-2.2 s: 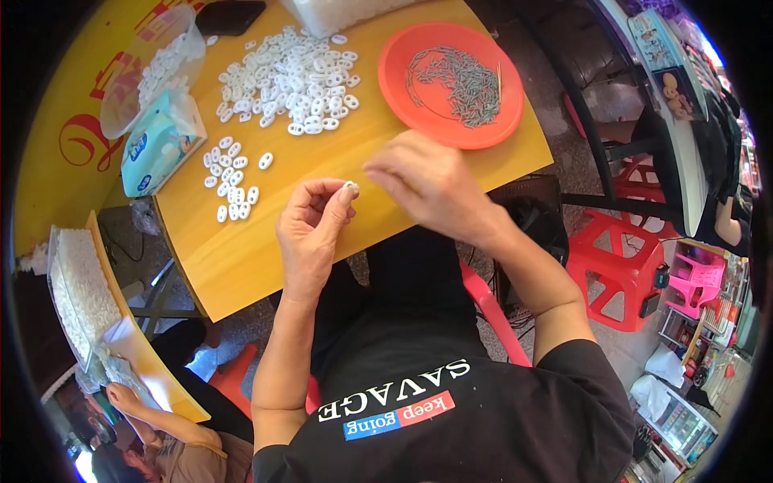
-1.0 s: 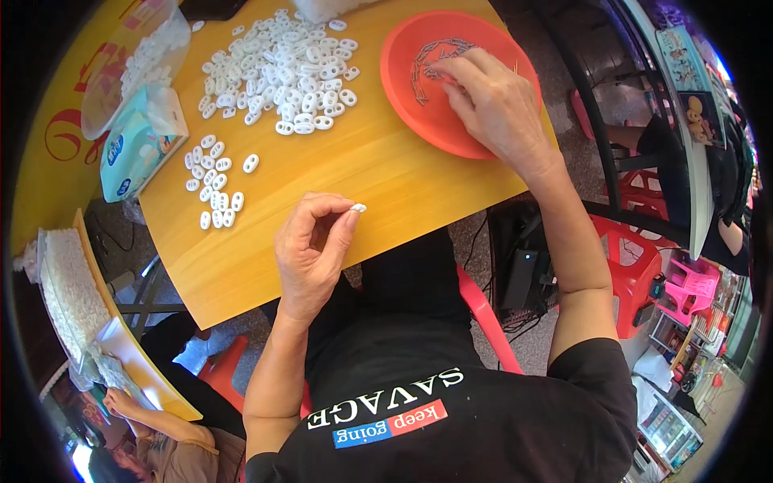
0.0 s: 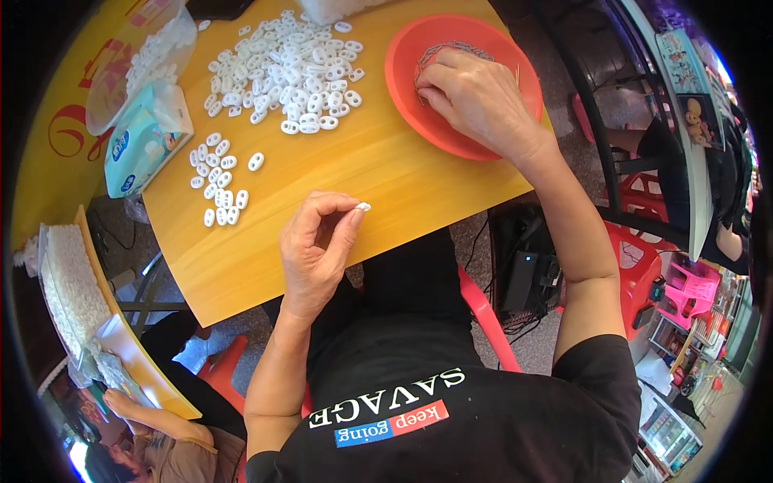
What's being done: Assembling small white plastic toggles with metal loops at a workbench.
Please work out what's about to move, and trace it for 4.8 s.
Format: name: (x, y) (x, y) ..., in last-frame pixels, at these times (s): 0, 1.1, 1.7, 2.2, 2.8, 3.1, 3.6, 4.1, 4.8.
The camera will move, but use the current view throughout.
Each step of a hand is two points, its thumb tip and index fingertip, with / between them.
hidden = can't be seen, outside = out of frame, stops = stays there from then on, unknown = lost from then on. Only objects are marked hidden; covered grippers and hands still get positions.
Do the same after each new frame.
small white toggle insert: (364, 206) (361, 206) (363, 206) (363, 204) (362, 205) (361, 205) (361, 206) (361, 204) (347, 194)
left hand: (357, 214)/(352, 206) (356, 212)/(352, 206) (356, 212)/(352, 205) (356, 211)/(353, 206) (356, 212)/(352, 205) (355, 212)/(352, 207) (355, 213)/(351, 207) (356, 211)/(352, 205) (345, 199)/(341, 194)
right hand: (431, 89)/(434, 85) (459, 83)/(462, 76) (446, 102)/(442, 96) (459, 77)/(460, 78) (469, 76)/(462, 75) (470, 79)/(462, 77) (466, 89)/(464, 79) (469, 117)/(464, 108) (433, 120)/(417, 101)

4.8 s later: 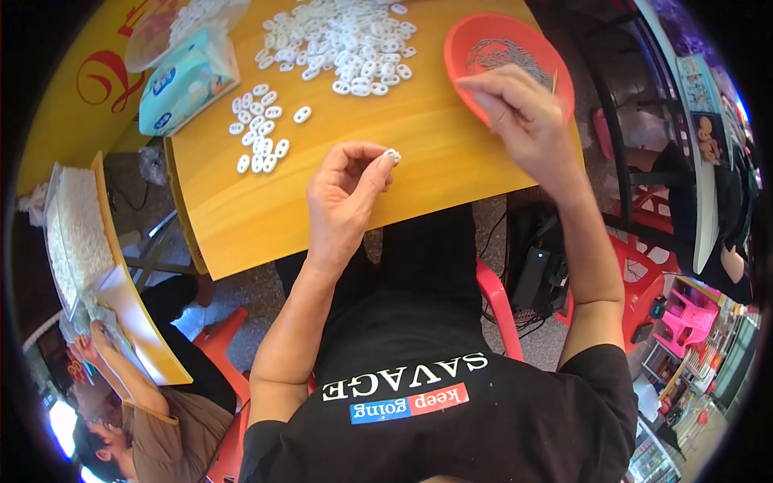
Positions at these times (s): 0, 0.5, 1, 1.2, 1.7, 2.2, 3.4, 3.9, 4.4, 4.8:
small white toggle insert: (391, 156) (365, 163) (366, 166) (363, 168) (359, 164) (352, 156) (356, 156) (352, 149) stops
thin metal spring loop: hidden (375, 156) (374, 162) (372, 167) hidden hidden (365, 157) (365, 152) (365, 147) (366, 143)
left hand: (389, 159)/(385, 155) (358, 169)/(357, 160) (360, 176)/(358, 164) (358, 172)/(356, 165) (360, 173)/(350, 167) (353, 162)/(346, 159) (353, 161)/(357, 160) (351, 154)/(354, 154) (358, 153)/(358, 152) (351, 151)/(355, 152)
right hand: (480, 100)/(469, 80) (390, 146)/(375, 151) (385, 150)/(374, 158) (378, 156)/(376, 158) (376, 155)/(373, 157) (364, 149)/(365, 151) (365, 140)/(370, 141) (365, 142)/(369, 145) (370, 139)/(372, 143) (384, 136)/(376, 131)

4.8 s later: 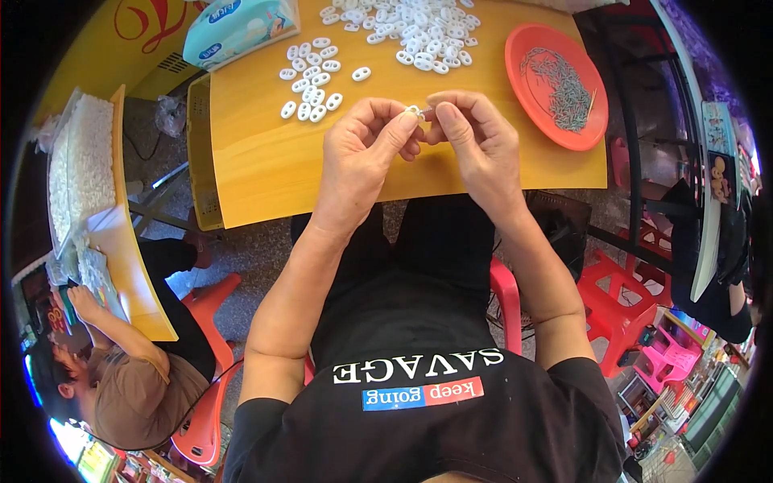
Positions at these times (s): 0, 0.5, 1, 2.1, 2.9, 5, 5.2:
small white toggle insert: (413, 112) (424, 127) (426, 120) hidden (381, 108) hidden hidden
thin metal spring loop: (425, 111) (433, 128) hidden hidden (388, 103) hidden hidden
white oval toggle shell: (361, 74) (361, 74) (361, 74) (351, 77) (392, 90) (330, 154) (216, 164)
left hand: (411, 115)/(411, 118) (420, 129)/(419, 131) (423, 126)/(423, 128) unknown
right hand: (445, 108)/(435, 103) (439, 125)/(442, 123) (440, 119)/(438, 124) (362, 78)/(358, 68) (413, 85)/(401, 81) (346, 155)/(340, 100) (416, 126)/(402, 103)

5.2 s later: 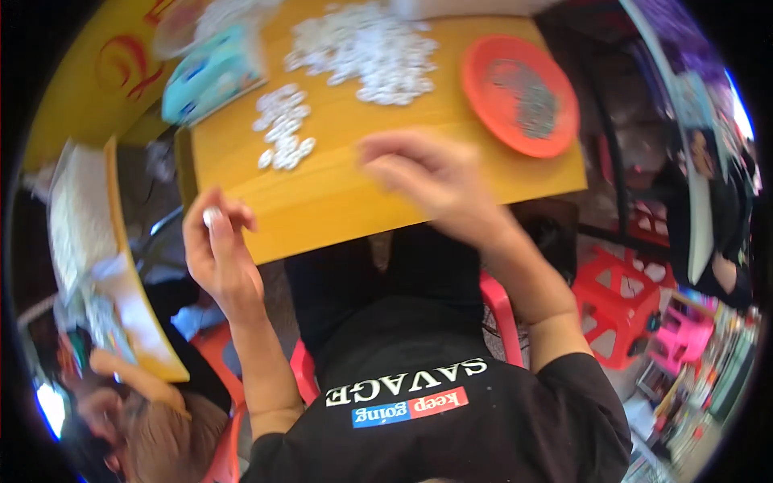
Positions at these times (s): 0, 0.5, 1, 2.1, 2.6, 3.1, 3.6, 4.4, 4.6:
white oval toggle shell: hidden hidden hidden (358, 125) (343, 138) stops
white oval toggle shell: hidden hidden hidden (356, 112) (335, 124) stops
white oval toggle shell: hidden hidden hidden hidden hidden (377, 85) (337, 109) stops
small white toggle insert: hidden hidden hidden hidden hidden hidden hidden (393, 93) (384, 117)
left hand: (218, 214)/(218, 186) (162, 226)/(164, 205) unknown
right hand: (387, 163)/(373, 141) (533, 109)/(533, 101) (455, 122)/(455, 116) (378, 128)/(375, 112) (376, 141)/(368, 121) (386, 92)/(387, 83) (404, 91)/(407, 87) (403, 99)/(406, 96) (399, 123)/(402, 113)

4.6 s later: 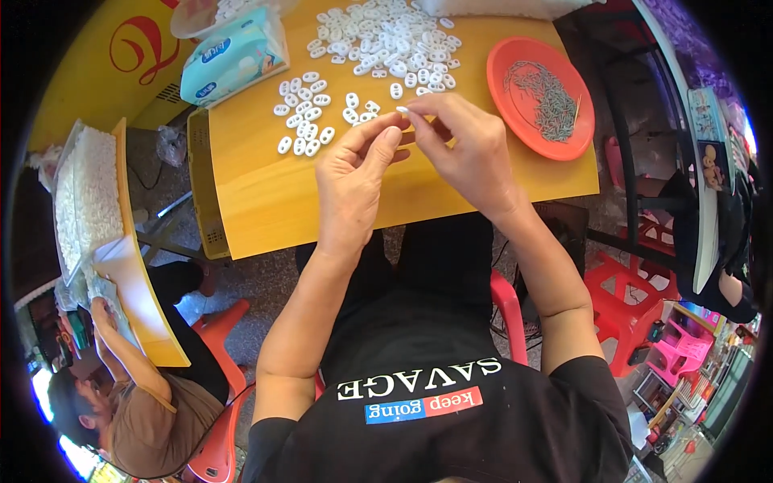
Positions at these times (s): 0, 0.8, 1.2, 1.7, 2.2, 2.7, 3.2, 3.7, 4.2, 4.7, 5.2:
small white toggle insert: (402, 110) (430, 139) (440, 159) (441, 159) (426, 138) (425, 144) (432, 149) (431, 151) (426, 148) (412, 146) (412, 154)
thin metal spring loop: hidden hidden hidden hidden hidden (432, 141) (438, 146) (438, 149) (433, 150) (423, 142) (421, 154)
left hand: (396, 129)/(402, 117) (424, 147)/(426, 138) (431, 160)/(433, 154) (433, 161)/(437, 156) (420, 139)/(421, 138) (418, 149)/(418, 146) (427, 157)/(425, 151) (426, 158)/(425, 154) (427, 157)/(423, 154) (409, 149)/(410, 151) (412, 158)/(411, 157)
right hand: (417, 116)/(421, 107) (446, 149)/(447, 138) (539, 108)/(540, 103) (535, 101)/(534, 96) (521, 99)/(517, 85) (451, 129)/(435, 135) (454, 133)/(438, 137) (457, 133)/(439, 137) (448, 137)/(436, 140) (437, 139)/(427, 133) (428, 153)/(438, 145)

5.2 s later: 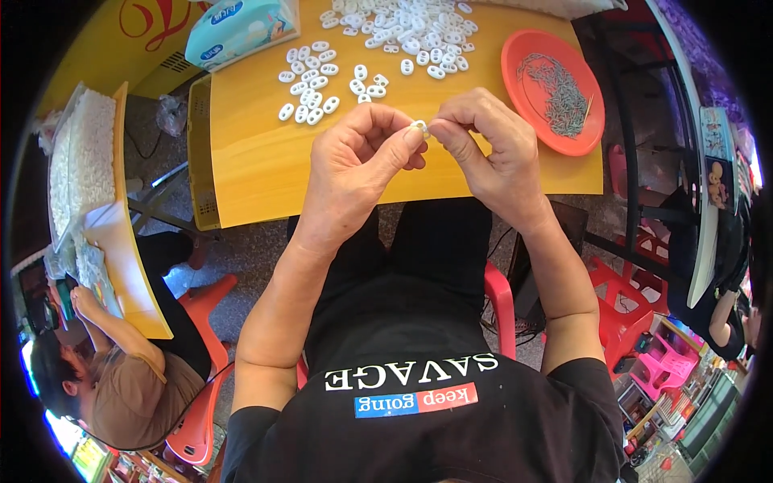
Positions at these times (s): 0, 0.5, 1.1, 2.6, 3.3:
white oval toggle shell: (376, 91) (376, 91) (376, 91) (414, 104) (418, 116)
small white toggle insert: (418, 128) (410, 129) (402, 136) (378, 126) (396, 119)
thin metal spring loop: (426, 129) hidden hidden (389, 122) (407, 114)
left hand: (417, 131)/(416, 132) (410, 133)/(408, 133) (401, 141)/(402, 142) (376, 130)/(376, 130) (393, 124)/(391, 118)
right hand: (434, 128)/(445, 121) (423, 130)/(428, 130) (411, 131)/(422, 135) (426, 96)/(418, 88) (421, 117)/(413, 104)

